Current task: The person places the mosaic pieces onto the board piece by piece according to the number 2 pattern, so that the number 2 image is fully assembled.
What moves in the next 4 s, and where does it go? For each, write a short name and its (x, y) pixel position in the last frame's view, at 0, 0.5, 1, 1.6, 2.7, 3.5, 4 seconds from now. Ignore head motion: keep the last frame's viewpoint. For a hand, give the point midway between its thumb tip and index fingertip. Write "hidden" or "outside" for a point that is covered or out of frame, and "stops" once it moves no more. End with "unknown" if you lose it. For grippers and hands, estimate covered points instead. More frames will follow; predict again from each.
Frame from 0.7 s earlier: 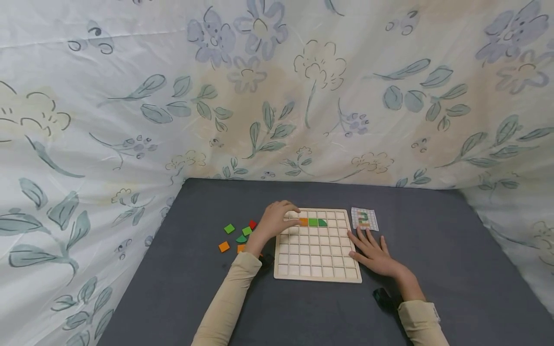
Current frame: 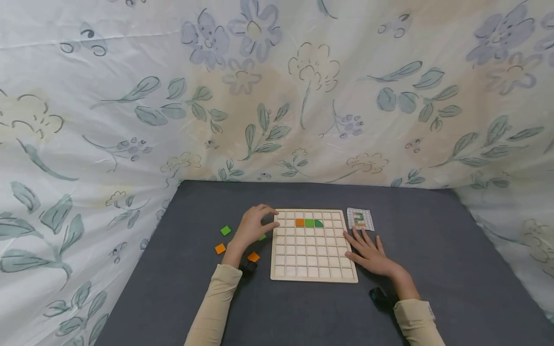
left hand: (280, 220) (269, 221) (255, 220) (238, 220) (225, 230) stops

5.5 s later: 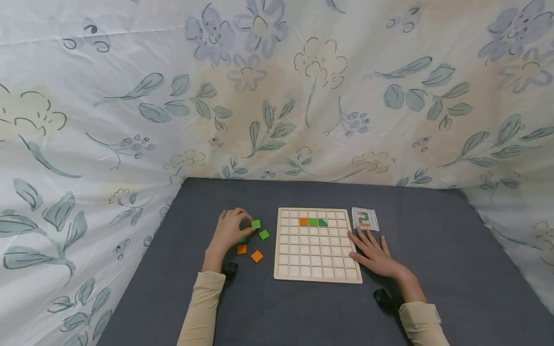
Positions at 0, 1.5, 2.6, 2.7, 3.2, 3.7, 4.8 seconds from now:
light green square tile: (256, 224) (288, 227) (311, 230) (312, 230) (316, 230) (320, 230) (325, 231)
left hand: (255, 227) (288, 230) (311, 231) (312, 231) (317, 231) (321, 231) (325, 233)

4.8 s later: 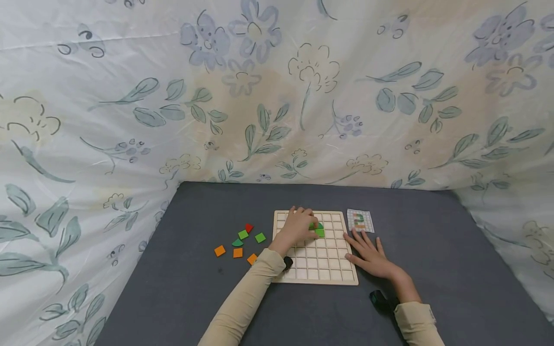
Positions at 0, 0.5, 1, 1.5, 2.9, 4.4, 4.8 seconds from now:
left hand: (320, 235) (321, 235) (316, 233) (309, 233) (284, 237) (249, 240) (242, 242)

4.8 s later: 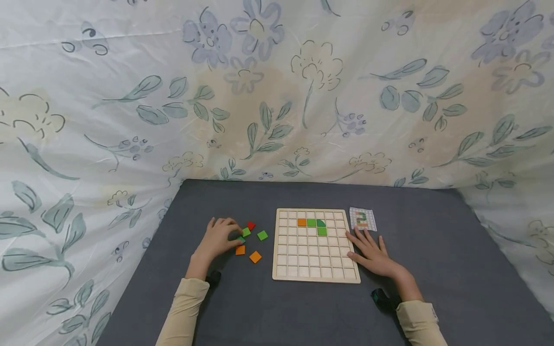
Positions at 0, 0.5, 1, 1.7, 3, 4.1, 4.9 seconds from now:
dark green quarter-circle tile: (240, 240) (240, 240) (240, 240) (239, 240) (267, 235) (290, 234) (302, 236)
left hand: (244, 240) (241, 242) (240, 242) (238, 242) (266, 238) (289, 237) (303, 240)

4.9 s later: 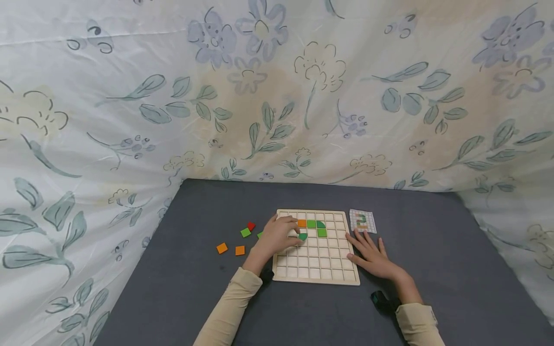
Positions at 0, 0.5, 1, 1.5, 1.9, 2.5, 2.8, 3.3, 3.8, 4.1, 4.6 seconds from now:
dark green quarter-circle tile: (303, 236) (307, 238) (311, 241) (319, 241) stops
left hand: (303, 240) (307, 242) (312, 243) (319, 244) (322, 245) (324, 244) (323, 244) (323, 244) (319, 242) (313, 241) (307, 241)

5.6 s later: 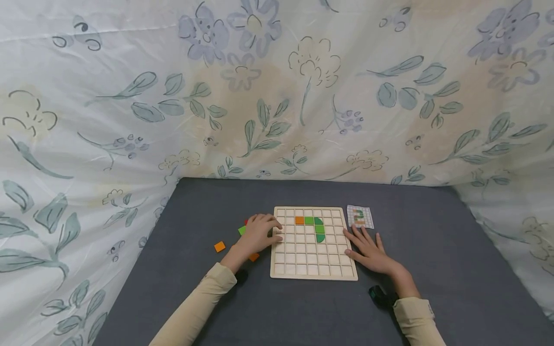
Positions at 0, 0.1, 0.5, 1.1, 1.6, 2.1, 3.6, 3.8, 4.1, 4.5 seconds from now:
light green square tile: (260, 233) (260, 233) (260, 233) (260, 233) (260, 233) (262, 232) (287, 234) (291, 233) (298, 234) (303, 236)
left hand: (284, 235) (281, 235) (273, 234) (263, 235) (259, 236) (261, 235) (288, 237) (292, 236) (298, 237) (304, 239)

